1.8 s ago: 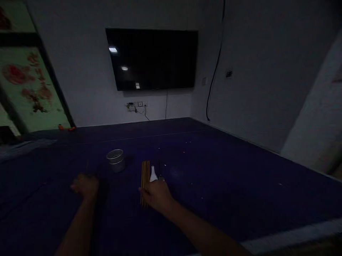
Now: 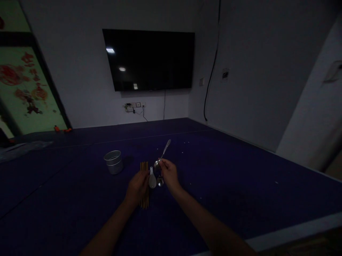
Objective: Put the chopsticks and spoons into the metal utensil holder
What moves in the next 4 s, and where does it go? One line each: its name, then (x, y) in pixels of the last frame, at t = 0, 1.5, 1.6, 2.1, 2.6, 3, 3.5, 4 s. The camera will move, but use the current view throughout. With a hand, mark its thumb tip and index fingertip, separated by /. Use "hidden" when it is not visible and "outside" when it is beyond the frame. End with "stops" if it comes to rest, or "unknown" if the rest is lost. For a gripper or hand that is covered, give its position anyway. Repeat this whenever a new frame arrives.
metal utensil holder: (113, 162) (113, 162) (113, 162) (121, 159) (163, 157) (176, 157) stops
metal spoon: (162, 155) (165, 174) (165, 174) (165, 171) (165, 169) stops
left hand: (149, 178)/(152, 173) (128, 166)/(125, 158) (124, 166)/(119, 156) (126, 166)/(126, 164) (154, 171)/(153, 162) (137, 170)/(135, 176) (140, 174)/(137, 181) (142, 176)/(139, 182)
right hand: (160, 161)/(157, 162) (166, 171)/(167, 173) (167, 169)/(166, 170) (161, 170)/(161, 160) (162, 165)/(168, 150) (171, 162)/(182, 152) (172, 158)/(187, 148) (163, 174)/(161, 177)

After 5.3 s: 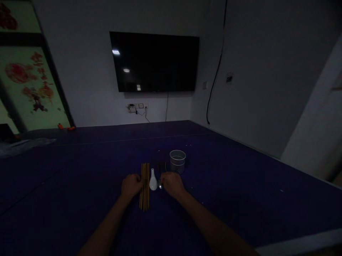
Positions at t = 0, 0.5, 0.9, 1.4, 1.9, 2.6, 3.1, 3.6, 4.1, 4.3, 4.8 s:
pair of wooden chopsticks: (141, 186) (140, 186) (140, 186) (139, 186) (139, 186) (139, 186) (138, 186) (137, 186) (137, 186) (137, 186) (148, 175)
left hand: (144, 179)/(140, 185) (143, 179)/(139, 184) (144, 180)/(139, 185) (141, 180)/(137, 186) (142, 181)/(138, 186) (142, 181)/(137, 186) (142, 182)/(138, 186) (140, 181)/(136, 185) (140, 181)/(136, 185) (140, 181)/(136, 185) (149, 175)/(146, 178)
right hand: (164, 181)/(161, 183) (165, 181)/(161, 184) (165, 181)/(160, 184) (164, 181)/(160, 184) (164, 182)/(160, 184) (163, 181)/(159, 184) (163, 182)/(159, 185) (164, 182)/(159, 184) (163, 182)/(159, 185) (164, 182)/(159, 185) (158, 174)/(153, 175)

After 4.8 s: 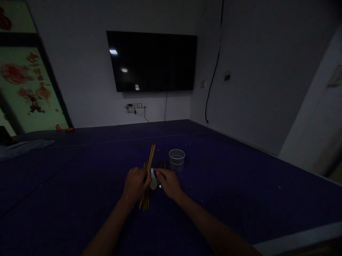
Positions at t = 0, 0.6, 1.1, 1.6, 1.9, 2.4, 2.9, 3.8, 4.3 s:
pair of wooden chopsticks: (148, 174) (195, 158) (184, 151) (185, 150) stops
pair of wooden chopsticks: (145, 198) (145, 198) (145, 198) (145, 198) (145, 198) (145, 198) (145, 198) (145, 198) (144, 187)
left hand: (149, 174)/(145, 178) (147, 174)/(144, 178) (145, 176)/(141, 183) stops
right hand: (158, 173)/(153, 174) (187, 156)/(181, 156) (181, 152)/(181, 156) (182, 153)/(183, 151) (173, 160)/(186, 151) (172, 163)/(179, 156) (180, 158)/(197, 149) (163, 181)/(160, 185) (164, 181)/(160, 185)

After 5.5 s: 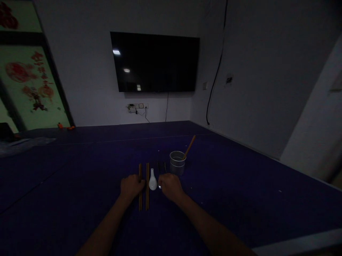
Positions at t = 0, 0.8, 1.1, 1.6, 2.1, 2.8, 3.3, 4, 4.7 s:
pair of wooden chopsticks: (141, 187) (139, 187) (139, 187) (138, 187) (140, 184) (157, 178) (171, 166) (196, 153) (188, 154)
left hand: (143, 181)/(138, 185) (143, 180)/(138, 185) (142, 181)/(138, 185) (142, 181)/(138, 185) (143, 176)/(139, 181) (156, 182)/(154, 182) (155, 181)/(151, 183) (149, 176)/(146, 179) (149, 177)/(144, 181)
right hand: (163, 183)/(159, 186) (163, 184)/(159, 186) (163, 184)/(159, 186) (163, 184)/(158, 186) (163, 184)/(158, 186) (155, 174)/(155, 181) (169, 163)/(164, 168) (188, 153)/(184, 156) (181, 155)/(185, 157)

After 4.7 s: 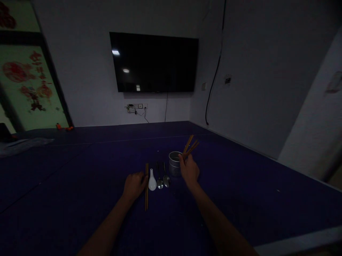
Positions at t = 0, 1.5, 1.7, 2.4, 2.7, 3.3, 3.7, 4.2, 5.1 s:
right hand: (180, 155)/(184, 157) (152, 182)/(156, 188) stops

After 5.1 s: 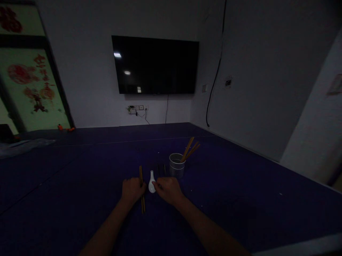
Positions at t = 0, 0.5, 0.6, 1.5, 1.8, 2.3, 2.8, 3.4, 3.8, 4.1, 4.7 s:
pair of wooden chopsticks: (142, 189) (142, 190) (142, 190) (140, 183) (139, 184) (144, 177) (157, 177) (158, 177) (159, 177) (159, 177) (173, 166)
left hand: (145, 183)/(140, 188) (145, 184)/(141, 187) (144, 184)/(140, 186) (141, 184)/(139, 185) (141, 185)/(139, 185) (145, 178)/(144, 178) (153, 183)/(152, 185) stops
right hand: (154, 183)/(158, 188) (154, 182)/(158, 189) (154, 183)/(158, 189) (154, 183)/(158, 189) (153, 183)/(158, 189) (153, 183)/(156, 188) (155, 178)/(157, 187) (156, 175)/(159, 186) (156, 175)/(159, 186) (156, 175)/(158, 186) (169, 165)/(162, 169)

